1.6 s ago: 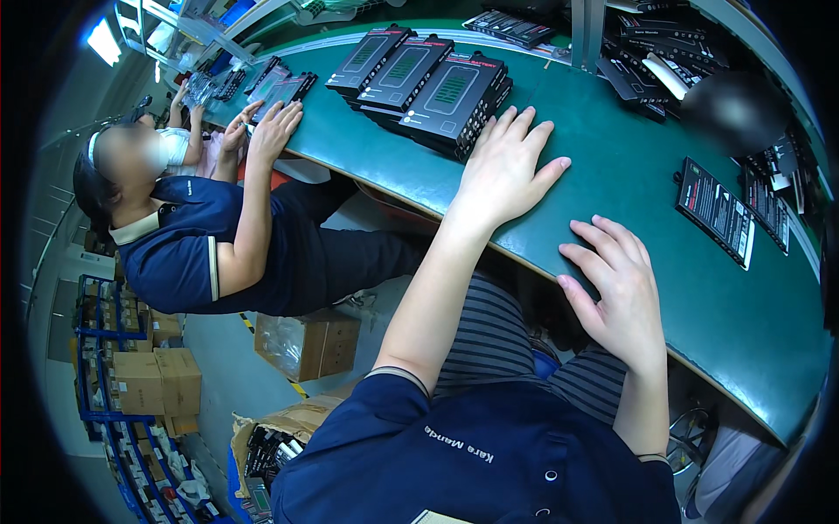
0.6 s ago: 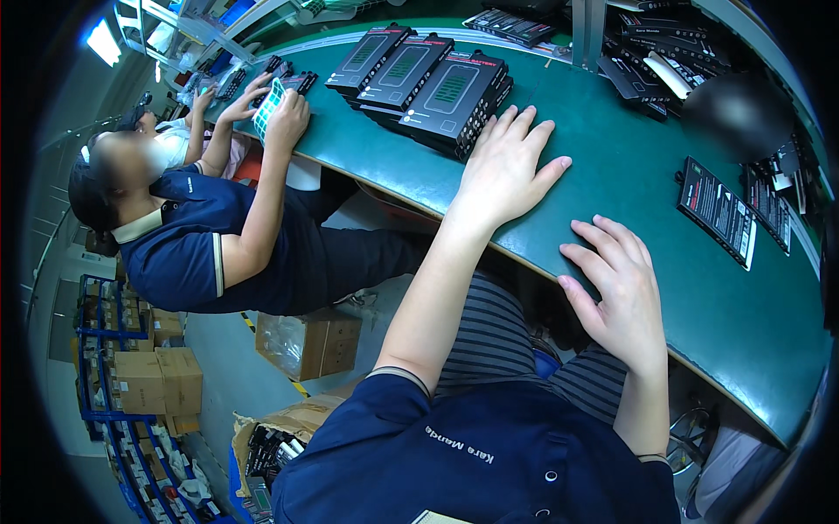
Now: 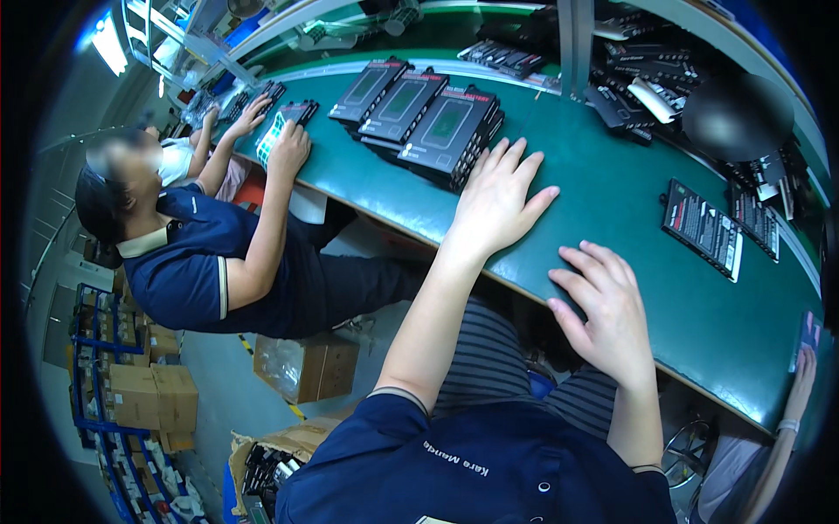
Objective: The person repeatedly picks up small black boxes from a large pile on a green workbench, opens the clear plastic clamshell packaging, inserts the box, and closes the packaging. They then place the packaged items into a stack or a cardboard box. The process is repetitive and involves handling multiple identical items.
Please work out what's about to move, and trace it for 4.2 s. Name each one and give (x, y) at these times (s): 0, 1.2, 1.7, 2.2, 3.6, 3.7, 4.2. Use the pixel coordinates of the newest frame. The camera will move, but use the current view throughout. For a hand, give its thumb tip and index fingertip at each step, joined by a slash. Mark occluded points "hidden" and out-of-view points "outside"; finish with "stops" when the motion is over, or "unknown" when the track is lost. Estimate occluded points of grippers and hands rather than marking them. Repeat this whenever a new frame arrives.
black battery box: (703, 229) (703, 229) (703, 229) (703, 229) (689, 282) (691, 295) (686, 310)

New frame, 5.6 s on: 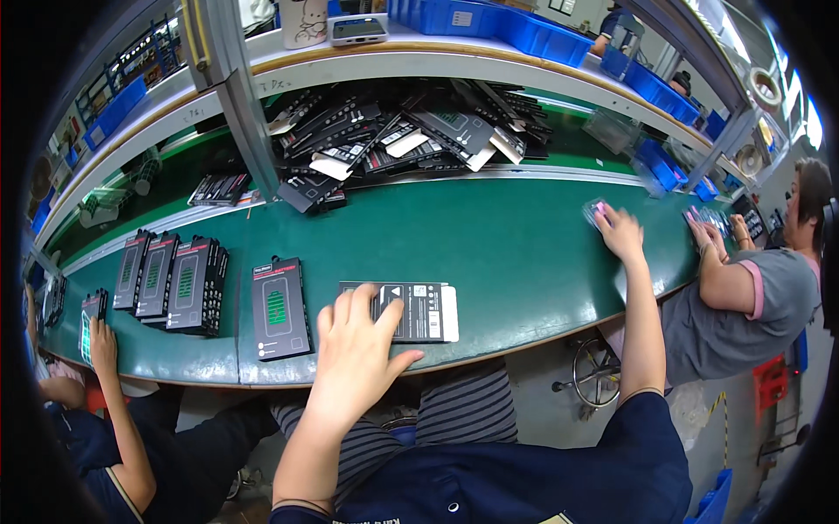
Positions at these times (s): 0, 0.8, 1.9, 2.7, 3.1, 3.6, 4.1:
black battery box: (279, 309) (279, 309) (279, 309) (199, 257) (179, 283) stops
black battery box: (400, 312) (424, 331) (376, 333) (196, 241) (146, 238) (144, 279) (144, 279)
black battery box: hidden hidden hidden (456, 130) (450, 173) (387, 306) (391, 339)
clear clamshell with pink battery: (602, 215) (456, 317) hidden hidden hidden hidden hidden
clear clamshell with pink battery: hidden (542, 245) (542, 245) (542, 245) (542, 245) (542, 245) (502, 259)
left hand: (415, 356)/(397, 301) (443, 358)/(432, 282) (349, 308)/(298, 261) (221, 281)/(188, 258) (170, 259)/(144, 241) (339, 338)/(322, 288) (394, 355)/(385, 309)
right hand: (590, 216)/(601, 199) (446, 353)/(430, 272) (386, 375)/(401, 371) (483, 153)/(475, 135) (499, 206)/(485, 185) (480, 318)/(457, 321) (514, 283)/(518, 260)

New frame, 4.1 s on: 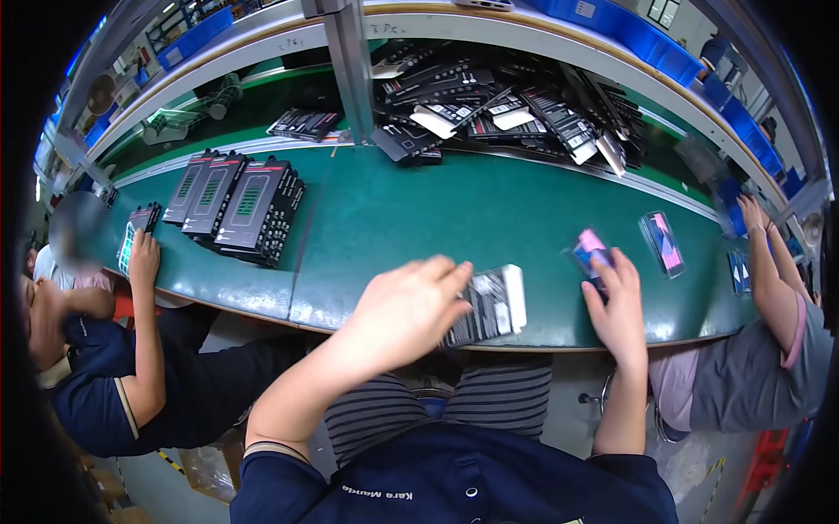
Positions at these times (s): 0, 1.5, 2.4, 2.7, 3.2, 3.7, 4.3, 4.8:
black battery box: (472, 308) (472, 288) (324, 217) (258, 184) (246, 196) stops
black battery box: (405, 139) (405, 139) (405, 139) (403, 140) (466, 250) (496, 310) (478, 305) (495, 270)
clear clamshell with pink battery: (663, 244) (663, 244) (663, 244) (663, 244) (663, 244) (601, 251) (500, 313) hidden
left hand: (465, 325)/(469, 276) (484, 276)/(439, 254) (317, 222)/(292, 172) (267, 203)/(257, 179) (461, 334)/(474, 262) (487, 318)/(494, 278) (493, 338)/(494, 275) (531, 313)/(453, 222)
right hand: (591, 285)/(601, 263) (501, 284)/(486, 266) (420, 306)/(417, 292) (404, 193)/(406, 169) (590, 242)/(583, 230) (607, 270)/(616, 237) (506, 336)/(497, 274) (557, 263)/(511, 233)

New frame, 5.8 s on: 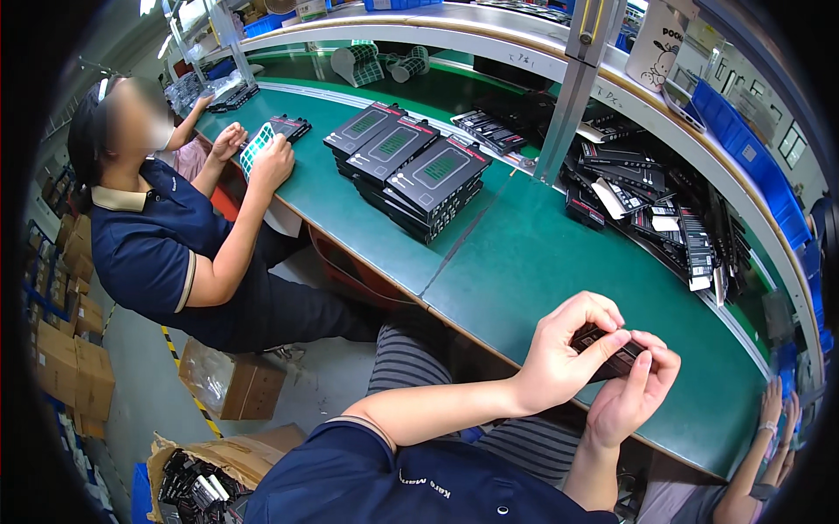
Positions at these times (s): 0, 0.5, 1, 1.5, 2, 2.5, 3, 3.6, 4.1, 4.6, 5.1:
black battery box: (608, 352) (494, 299) (254, 138) (262, 133) (262, 133) (262, 133) hidden hidden hidden hidden hidden
black battery box: hidden hidden hidden hidden hidden hidden (708, 260) (708, 260) (708, 260) (708, 260) (677, 283)
left hand: (619, 341)/(610, 331) (477, 304)/(481, 261) (237, 140)/(238, 137) (231, 163)/(235, 158) (282, 146)/(278, 143) (309, 210)/(307, 199) (555, 327)/(562, 313) (557, 326)/(564, 309) unknown
right hand: (641, 358)/(650, 350) (472, 366)/(481, 361) (511, 312)/(523, 307) (504, 314)/(501, 310) (496, 313)/(487, 308) (514, 298)/(505, 291) (625, 374)/(610, 400) (636, 396)/(611, 415) (622, 387)/(609, 407) (596, 372)/(598, 353) (638, 342)/(652, 320)

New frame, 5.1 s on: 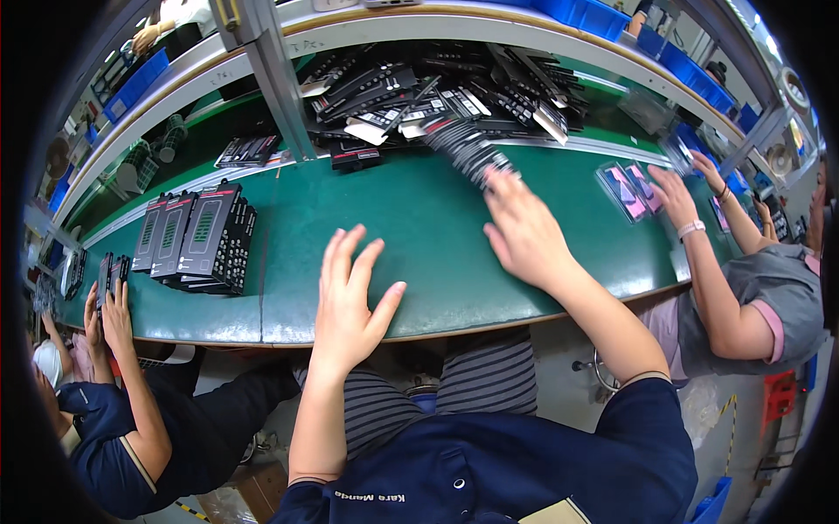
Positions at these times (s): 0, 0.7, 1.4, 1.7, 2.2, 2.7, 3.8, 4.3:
black battery box: (473, 155) (423, 299) (403, 280) (396, 297) (396, 290) (291, 243) (269, 250) (269, 250)
clear clamshell with pink battery: (621, 191) (513, 258) hidden hidden hidden hidden hidden hidden
clear clamshell with pink battery: (644, 186) (644, 186) (644, 186) (644, 186) (644, 186) (644, 186) (624, 181) (522, 276)
left hand: (399, 287)/(381, 247) (441, 336)/(423, 266) (451, 285)/(389, 248) (395, 261)/(379, 251) (372, 278)/(358, 244) (312, 267)/(296, 233) (407, 288)/(377, 244) (419, 306)/(414, 276)
right hand: (495, 229)/(492, 201) (519, 287)/(532, 256) (470, 275)/(433, 245) (452, 280)/(459, 254) (427, 297)/(459, 275) (349, 159)/(343, 126) (594, 183)/(606, 162) (526, 300)/(542, 273)

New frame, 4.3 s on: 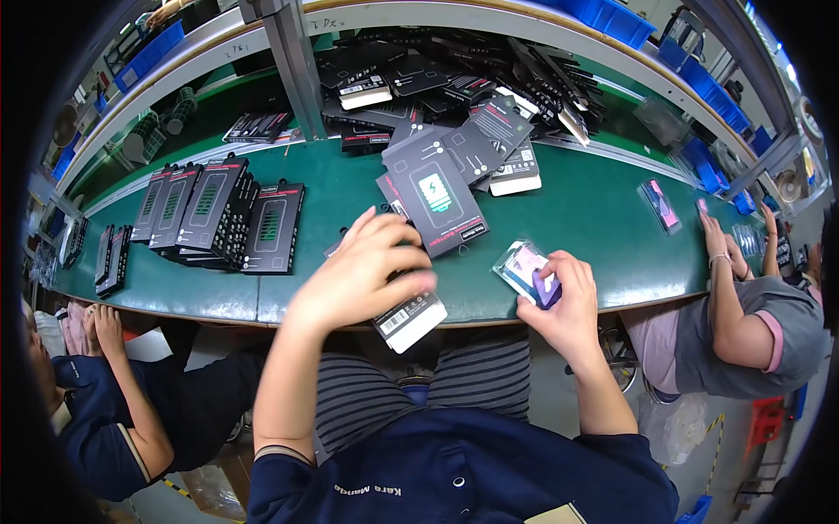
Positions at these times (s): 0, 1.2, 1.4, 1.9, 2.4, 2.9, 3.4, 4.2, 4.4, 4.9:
black battery box: (393, 296) (407, 279) (396, 284) (390, 291) (410, 294) (269, 234) stops
black battery box: (435, 194) (435, 194) (435, 194) (435, 194) (435, 194) (367, 222) (376, 323) (436, 292) (444, 302) (434, 272)
clear clamshell with pink battery: (659, 206) (659, 206) (659, 206) (659, 206) (659, 206) (659, 206) (621, 199) (499, 289) hidden hidden
left hand: (419, 297)/(417, 266) (461, 303)/(380, 256) (448, 304)/(371, 269) (392, 276)/(359, 271) (392, 290)/(375, 276) (263, 244)/(243, 216) (383, 363)/(393, 303) (439, 327)/(437, 261) (442, 324)/(446, 250) (423, 265)/(377, 235)
right hand: (527, 298)/(546, 273) (459, 275)/(422, 249) (476, 303)/(424, 261) (440, 290)/(437, 276) (419, 301)/(454, 284) (366, 310)/(364, 257) (595, 206)/(611, 198) (508, 335)/(491, 264) (438, 354)/(430, 250) (453, 260)/(434, 242)

